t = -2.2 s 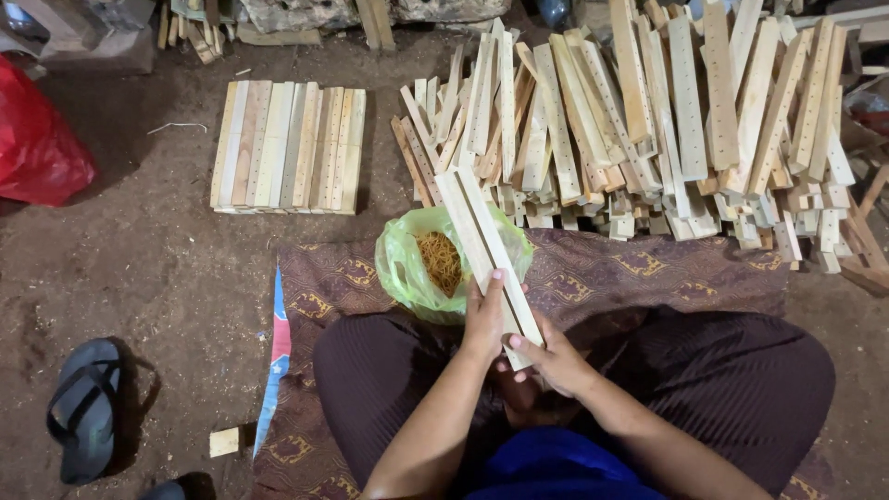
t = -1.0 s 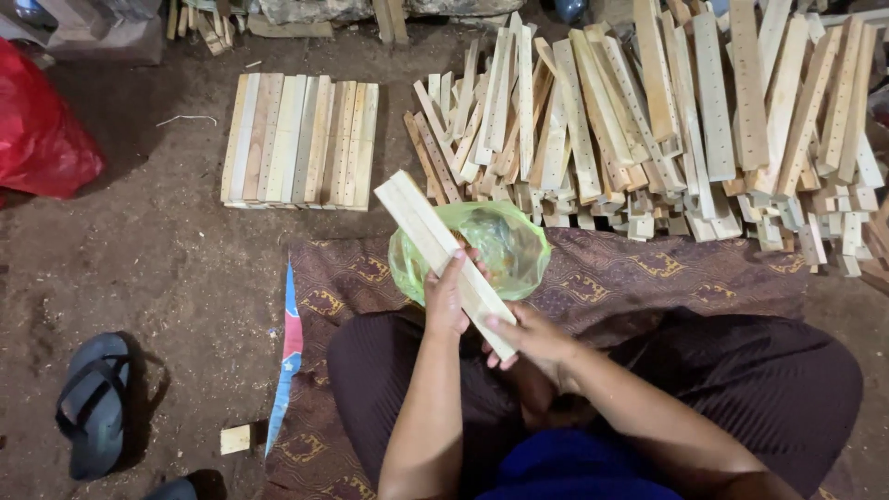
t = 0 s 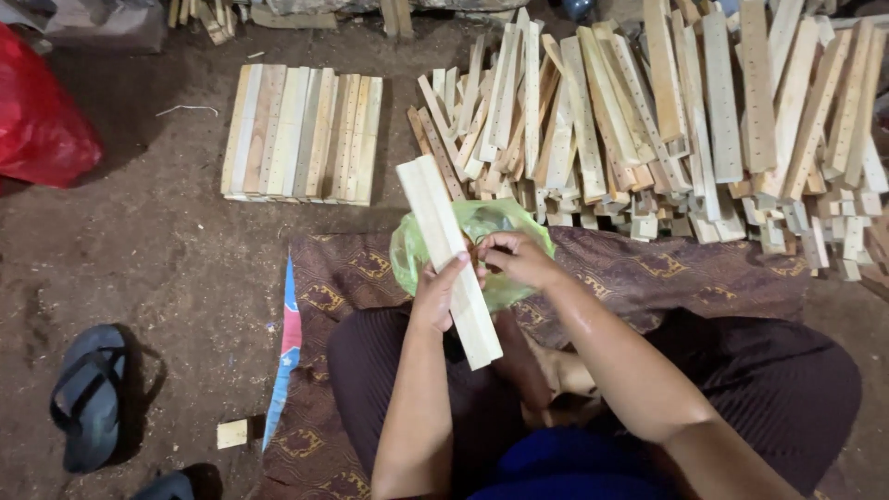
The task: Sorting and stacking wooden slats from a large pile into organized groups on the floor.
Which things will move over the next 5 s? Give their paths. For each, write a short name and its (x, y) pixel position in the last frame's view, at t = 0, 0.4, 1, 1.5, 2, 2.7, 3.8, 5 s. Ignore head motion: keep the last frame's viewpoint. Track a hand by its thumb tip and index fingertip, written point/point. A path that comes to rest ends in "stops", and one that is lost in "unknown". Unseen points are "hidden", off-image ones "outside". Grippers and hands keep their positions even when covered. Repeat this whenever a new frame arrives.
bundle of pale wooden slats: (449, 261) (485, 271) (504, 277) (620, 292) (603, 264) (562, 321) (571, 339) (493, 286)
yellow rubber band: (476, 254) (520, 271) hidden hidden hidden (627, 225) hidden (499, 271)
left hand: (469, 251)/(463, 247) (509, 270)/(501, 261) (524, 277)/(514, 257) (641, 301)/(633, 285) (627, 269)/(610, 261) (585, 334)/(579, 324) (588, 346)/(576, 346) (508, 279)/(496, 280)
right hand: (483, 254)/(482, 255) (527, 271)/(528, 273) (847, 368)/(847, 370) (884, 290)/outside (639, 258)/(637, 266) (619, 242)/(631, 201) (562, 251)/(551, 239) (562, 237)/(563, 241)

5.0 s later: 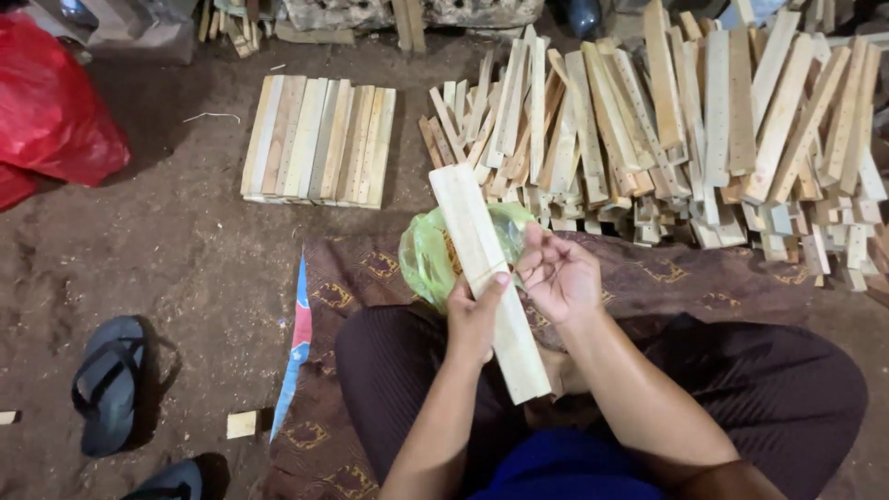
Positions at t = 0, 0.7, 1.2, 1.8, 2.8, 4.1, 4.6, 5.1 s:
bundle of pale wooden slats: (489, 283) (496, 283) (504, 294) (490, 301) (522, 290) (501, 300) (485, 285) (399, 177)
yellow rubber band: (495, 269) (490, 251) (503, 230) hidden (518, 246) (497, 252) (478, 271) (393, 161)
left hand: (503, 276)/(492, 278) (508, 283)/(474, 254) (524, 308)/(501, 284) (513, 304)/(500, 294) (535, 339)/(522, 334) (511, 351)/(506, 345) (507, 332)/(499, 331) (394, 247)/(387, 249)
right hand: (556, 238)/(556, 242) (504, 208)/(503, 185) (497, 177)/(500, 156) (468, 222)/(472, 226) (525, 195)/(505, 214) (487, 278)/(479, 276) (493, 251)/(503, 251) (398, 158)/(415, 147)

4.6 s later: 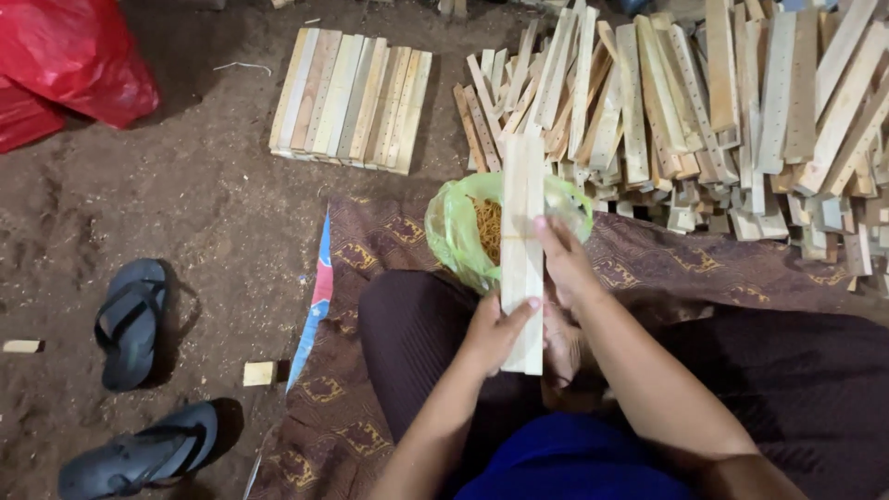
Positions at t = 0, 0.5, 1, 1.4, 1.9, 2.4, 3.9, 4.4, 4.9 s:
bundle of pale wooden slats: (522, 254) (437, 134) (391, 111) (392, 102) stops
white wooden slat with holes: hidden hidden hidden hidden hidden (552, 63) (578, 60) (529, 135) (495, 208)
yellow rubber band: (521, 237) (437, 121) (394, 104) (394, 97) (392, 96) hidden hidden hidden hidden
left hand: (546, 300)/(535, 300) (431, 208)/(422, 210) (384, 169)/(371, 180) (387, 161)/(372, 174) (357, 181)/(351, 186) (366, 326)/(367, 313) (371, 314)/(372, 300) (467, 197)/(468, 191) (499, 233)/(497, 227)
right hand: (539, 217)/(545, 221) (442, 118)/(459, 109) (400, 120)/(411, 102) (400, 114)/(411, 94) (395, 120)/(405, 95) (523, 126)/(521, 120) (544, 139)/(558, 118) (537, 201)/(536, 195) (596, 165)/(617, 160)

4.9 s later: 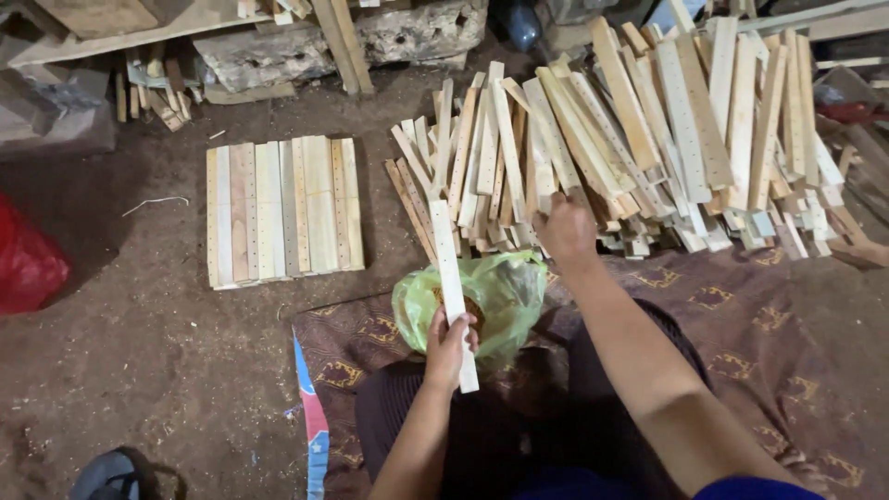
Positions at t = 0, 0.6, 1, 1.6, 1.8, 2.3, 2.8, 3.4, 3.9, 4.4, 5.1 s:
white wooden slat with holes: (453, 294) (467, 276) (440, 296) (418, 319) (425, 320) (439, 315) (439, 310) (452, 313) (453, 313) (446, 300) (443, 312)
pale wooden slat: (551, 142) (474, 274) (461, 287) (442, 306) (435, 312) hidden hidden hidden hidden hidden hidden
cream wooden slat with holes: hidden hidden hidden hidden hidden hidden (505, 156) (505, 156) (497, 164) (457, 283) (457, 299)
left hand: (465, 315)/(461, 307) (483, 303)/(484, 289) (450, 321)/(459, 305) (448, 315)/(429, 306) (456, 321)/(440, 313) (469, 327)/(444, 307) (436, 293)/(448, 303) (452, 296)/(455, 306) (467, 300)/(459, 307) (465, 290)/(459, 292) (468, 307)/(455, 302)
right hand: (535, 215)/(554, 204) (508, 370)/(516, 339) (492, 401)/(494, 368) (492, 404)/(494, 373) (491, 406)/(486, 376) (489, 410)/(485, 377) (500, 324)/(492, 325) (567, 242)/(568, 237) (491, 236)/(513, 235) (497, 363)/(504, 355) (536, 211)/(544, 214)

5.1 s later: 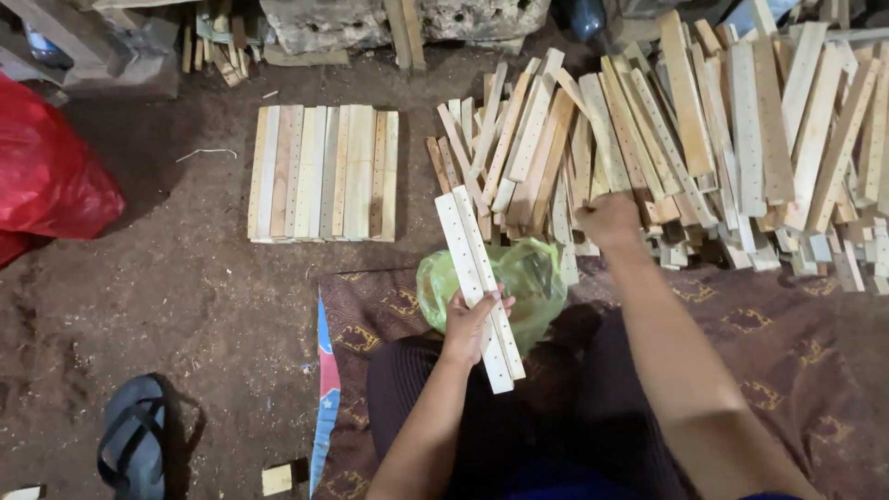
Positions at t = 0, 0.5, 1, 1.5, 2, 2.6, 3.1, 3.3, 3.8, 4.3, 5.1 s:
white wooden slat with holes: (474, 293) (493, 298) (488, 303) (480, 312) (479, 314) (474, 301) (459, 306) (436, 310) (440, 326) (485, 316) (487, 327)
cream wooden slat with holes: (490, 282) (509, 299) hidden hidden hidden hidden hidden hidden hidden hidden hidden
tan wooden slat with holes: (582, 169) (511, 283) (501, 278) (495, 296) (499, 303) (494, 291) (478, 296) (453, 300) (452, 319) (503, 311) (507, 326)
left hand: (499, 293)/(486, 286) (518, 294)/(506, 295) (518, 307)/(500, 298) (500, 294)/(487, 285) (507, 303)/(491, 291) (515, 315)/(496, 292) (500, 312)/(483, 300) (464, 303)/(448, 297) (455, 308)/(444, 304) (513, 314)/(499, 300) (517, 330)/(504, 315)
right hand: (581, 211)/(588, 215) (545, 373)/(548, 358) (520, 375)/(521, 345) (531, 443)/(542, 327) (547, 443)/(539, 331) (561, 346)/(511, 356) (531, 346)/(512, 370) (508, 341)/(506, 348) (508, 291)/(496, 281) (523, 299)/(521, 295) (525, 315)/(525, 322)

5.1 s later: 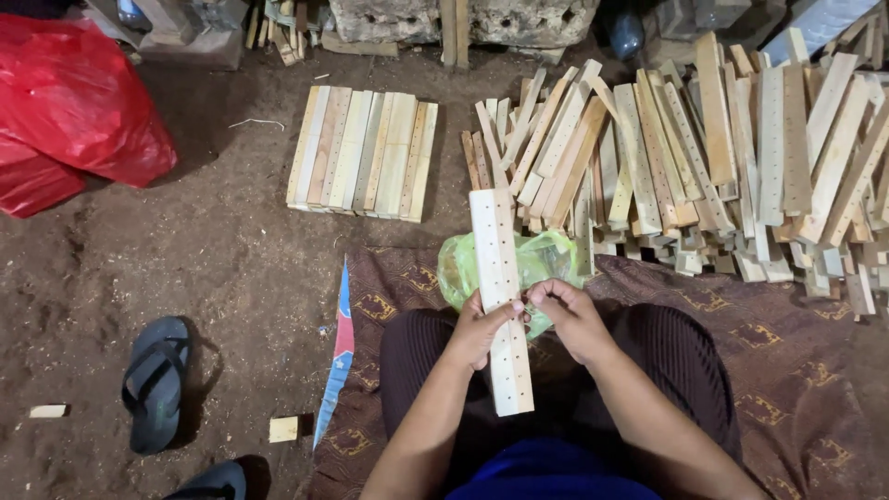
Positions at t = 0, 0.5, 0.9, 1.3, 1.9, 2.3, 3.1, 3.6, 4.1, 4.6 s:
white wooden slat with holes: (495, 303) (502, 305) (512, 326) (525, 332) (507, 300) (528, 301) (531, 287) (528, 292) (528, 313) (527, 310)
tan wooden slat with holes: (514, 301) (522, 304) (530, 326) (542, 333) (528, 300) (547, 301) hidden hidden hidden (542, 314)
yellow rubber band: (526, 297) (535, 306) (566, 234) (566, 255) (533, 279) (541, 238) (569, 228) (568, 224) (569, 251) (558, 262)
left hand: (523, 307)/(512, 294) (531, 316)/(519, 302) (526, 354)/(523, 340) (534, 361)/(532, 350) (528, 309)/(522, 295) (549, 320)/(540, 311) (528, 312)/(521, 280) (537, 315)/(524, 302) (541, 331)/(525, 326) (536, 339)/(524, 327)
right hand: (532, 293)/(531, 300) (549, 291)/(537, 258) (559, 256)/(566, 202) (557, 278)/(546, 252) (543, 314)/(571, 316) (586, 226)/(580, 197) (575, 221)/(577, 208) (576, 208)/(579, 205) (579, 222)/(571, 226) (602, 199)/(566, 225)

